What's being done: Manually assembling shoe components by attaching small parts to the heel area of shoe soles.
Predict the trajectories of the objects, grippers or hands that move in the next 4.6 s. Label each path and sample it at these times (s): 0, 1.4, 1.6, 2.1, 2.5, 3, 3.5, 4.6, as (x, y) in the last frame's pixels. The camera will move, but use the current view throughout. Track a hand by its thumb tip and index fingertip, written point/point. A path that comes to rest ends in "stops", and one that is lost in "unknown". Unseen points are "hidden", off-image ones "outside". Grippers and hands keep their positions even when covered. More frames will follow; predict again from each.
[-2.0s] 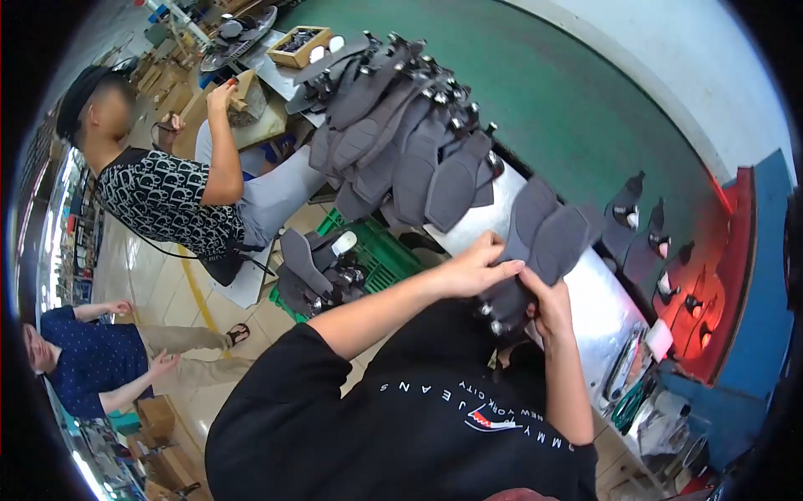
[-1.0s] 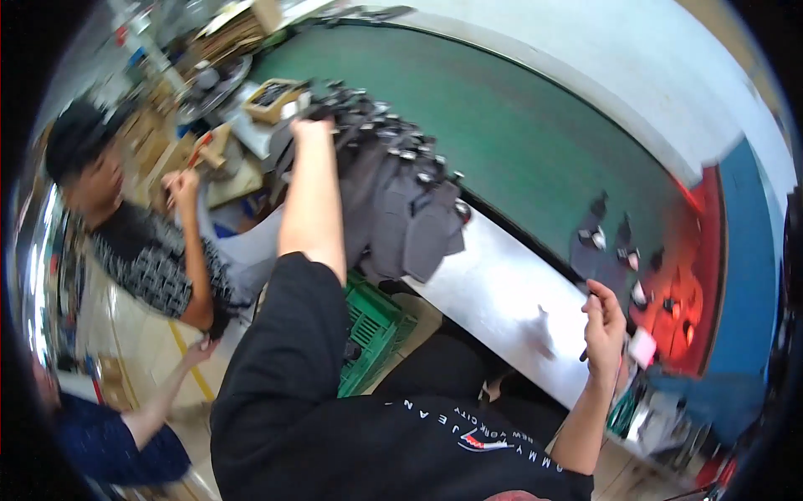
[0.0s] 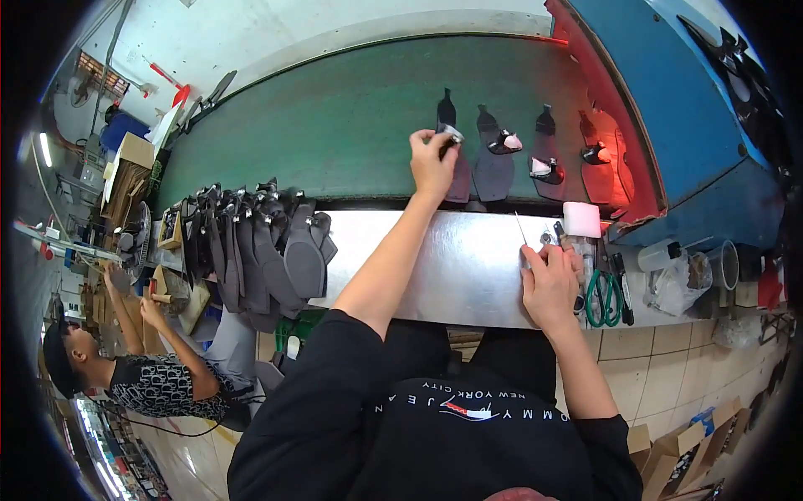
thin metal tool with wooden handle: (526, 243) (530, 274) stops
dark grey shoe sole: (455, 167) (479, 323) (475, 329) (474, 331) (472, 333) (466, 343) (458, 349) (465, 339)
glossy black heel: (448, 137) (432, 313) (427, 309) (429, 310) (427, 313) (427, 322) (427, 329) (432, 335)
left hand: (456, 148)/(450, 136) (411, 312)/(421, 288) (414, 319)/(418, 291) (417, 322)/(421, 291) (418, 328)/(420, 296) (417, 340)/(421, 316) (410, 346)/(423, 326) (422, 335)/(435, 310)
right hand: (528, 271)/(529, 254) (467, 347)/(471, 305) (465, 351)/(464, 315) (462, 351)/(461, 315) (461, 350)/(459, 313) (456, 353)/(454, 321) (453, 355)/(451, 327) (453, 354)/(444, 338)

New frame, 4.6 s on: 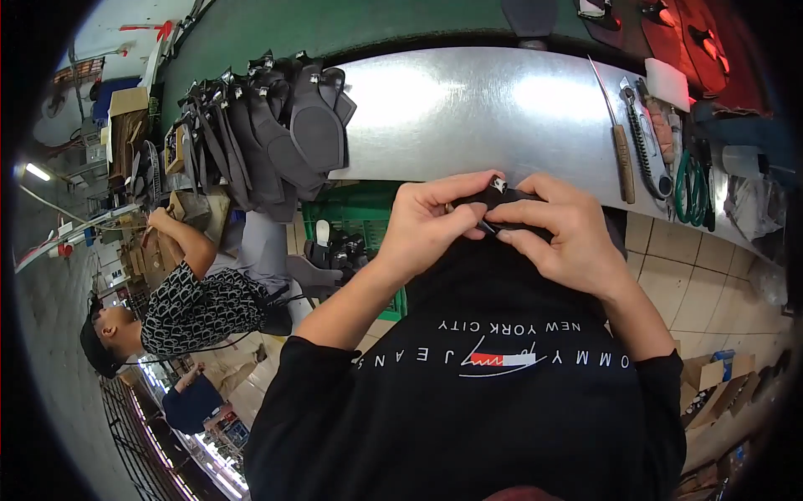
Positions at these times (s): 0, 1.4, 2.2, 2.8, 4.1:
thin metal tool with wooden handle: (619, 133) (619, 133) (619, 133) (619, 133) (482, 194)
dark grey shoe sole: (527, 213) (525, 225) (531, 234) (530, 232) (468, 77)
glossy black heel: (487, 207) (482, 221) (478, 231) (472, 226) (448, 174)
left hand: (473, 208)/(491, 173) (466, 198)/(497, 192) (483, 220)/(491, 213) (482, 218)/(486, 212) (428, 154)/(446, 148)
right hand: (517, 235)/(506, 212) (517, 225)/(530, 217) (510, 233)/(523, 227) (510, 227)/(515, 220) (499, 200)/(482, 158)

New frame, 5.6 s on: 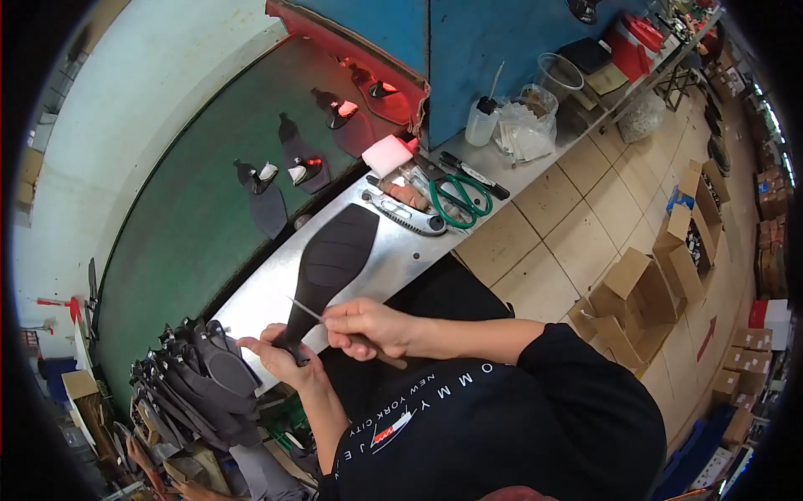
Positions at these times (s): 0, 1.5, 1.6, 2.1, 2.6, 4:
thin metal tool with wooden handle: (345, 332) (316, 304) (315, 295) (320, 276) (326, 273) (366, 226)
dark grey shoe sole: (329, 267) (177, 360) (155, 392) (166, 412) (170, 410) hidden
glossy black heel: (294, 352) (228, 373) (219, 403) (139, 369) (144, 378) hidden
glossy black heel: (262, 178) (262, 178) (262, 178) (262, 178) (262, 178) (261, 200)
left hand: (239, 352)/(279, 338) (190, 359)/(201, 349) (181, 393)/(181, 380) (145, 392)/(142, 376) (151, 381)/(161, 364) (265, 201)/(253, 199)
right hand: (328, 327)/(313, 329) (323, 313)/(328, 321) (321, 299)/(327, 308) (325, 279)/(330, 289) (329, 276)/(333, 286) (384, 230)/(364, 212)

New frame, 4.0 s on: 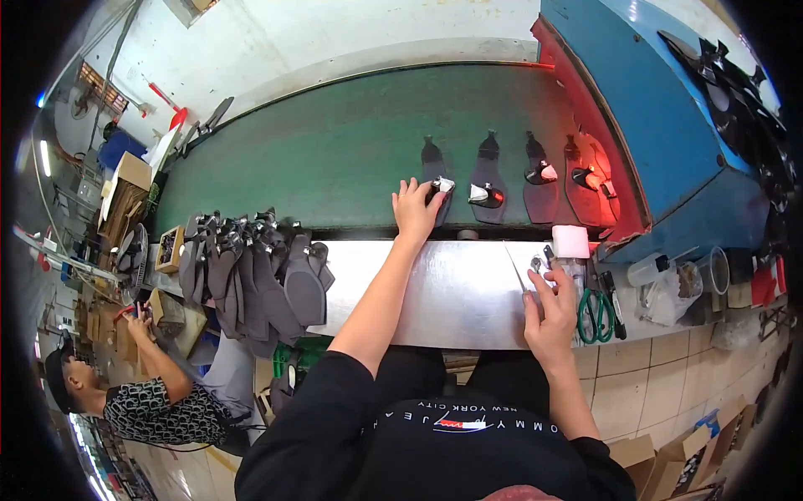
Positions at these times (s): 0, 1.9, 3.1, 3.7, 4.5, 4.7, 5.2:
dark grey shoe sole: (434, 179) (458, 367) (452, 373) (449, 375) (460, 370) (457, 373) (454, 374)
glossy black heel: (440, 187) (416, 354) (411, 361) (416, 358) stops
left hand: (444, 191)/(434, 181) (410, 361)/(416, 338) (405, 371)/(411, 351) (407, 373)/(418, 351) (410, 365)/(427, 341) stops
right hand: (533, 300)/(534, 277) (450, 385)/(447, 353) (446, 387)/(441, 353) (444, 383)/(441, 357) (446, 378)/(440, 362) (447, 383)/(439, 368) (438, 385)/(438, 372)

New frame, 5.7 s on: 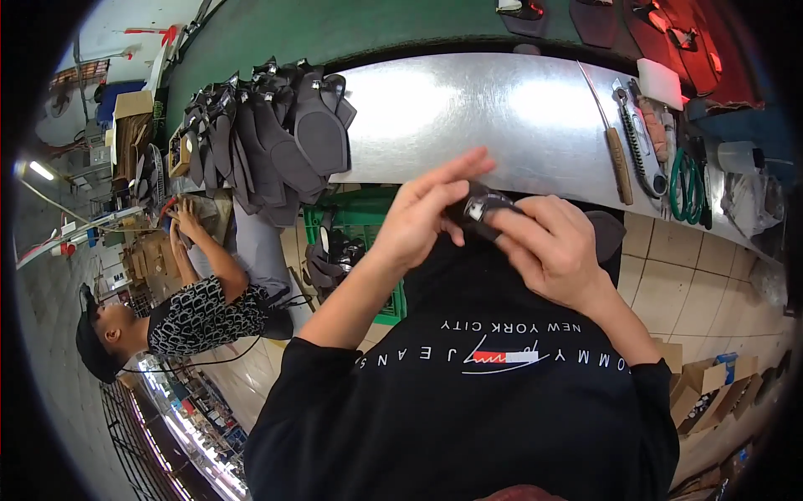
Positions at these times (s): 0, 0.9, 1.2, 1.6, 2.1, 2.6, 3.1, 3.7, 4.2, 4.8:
thin metal tool with wooden handle: (611, 135) (611, 135) (611, 135) (602, 108) (510, 214) (491, 191) (508, 183) (468, 219) (476, 190) (474, 207)
dark grey shoe sole: (533, 222) (537, 230) (539, 222) (452, 100) (484, 81) (508, 98) (539, 126) (451, 56) (416, 78) (451, 104)
glossy black heel: (476, 210) (477, 225) (472, 224) (397, 176) (452, 168) (453, 180) (439, 185) (435, 176) (456, 188) (465, 180)
left hand: (461, 187)/(483, 160) (486, 211)/(495, 209) (486, 212)/(491, 208) (390, 155)/(401, 141) (437, 136)/(447, 142) (429, 141)/(461, 149) (374, 148)/(452, 163) (377, 119)/(429, 136) (393, 120)/(448, 135) (424, 109)/(473, 111)
right hand: (511, 235)/(506, 217) (511, 227)/(526, 228) (507, 224)/(519, 219) (597, 123)/(603, 94) (516, 195)/(498, 153) (498, 200)/(484, 161) (512, 191)/(503, 208) (483, 233)/(480, 230) (489, 206)/(496, 208) (488, 217)/(477, 160)

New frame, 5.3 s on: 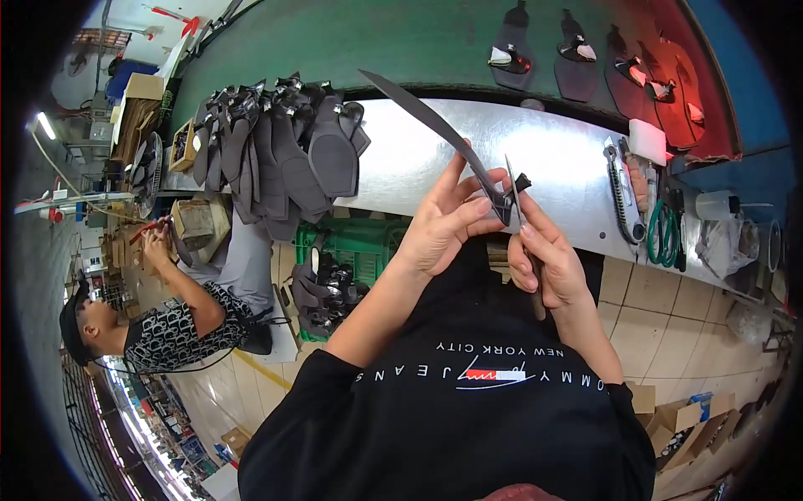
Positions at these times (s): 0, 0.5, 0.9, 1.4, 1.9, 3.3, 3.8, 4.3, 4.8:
thin metal tool with wooden handle: (523, 232) (510, 231) (512, 229) (515, 225) (568, 213) (604, 188) stops
dark grey shoe sole: (442, 128) (410, 147) (430, 141) (403, 146) hidden hidden hidden hidden hidden
glossy black heel: (508, 197) (508, 207) (504, 225) (495, 215) hidden hidden hidden hidden hidden
dark grey shoe sole: (511, 50) (511, 50) (511, 50) (511, 50) (511, 50) (621, 205) (550, 232) (537, 239) (525, 245)
glossy black heel: (508, 60) (508, 60) (508, 60) (508, 60) (508, 60) (516, 189) (479, 205) (479, 226) (477, 223)
left hand: (486, 199)/(471, 145) (498, 228)/(460, 148) (493, 233)/(466, 161) (484, 225)/(462, 163) (324, 103)/(338, 97) (496, 182)/(515, 173) (469, 196)/(480, 177) (466, 228)/(473, 197) (469, 235)/(473, 203)
right hand: (526, 225)/(511, 190) (512, 228)/(502, 188) (514, 230)/(496, 210) (519, 216)/(502, 204) (568, 188)/(550, 169) (645, 202)/(633, 156) (538, 249)/(549, 214) (530, 272)/(542, 227) (527, 273)/(529, 226)

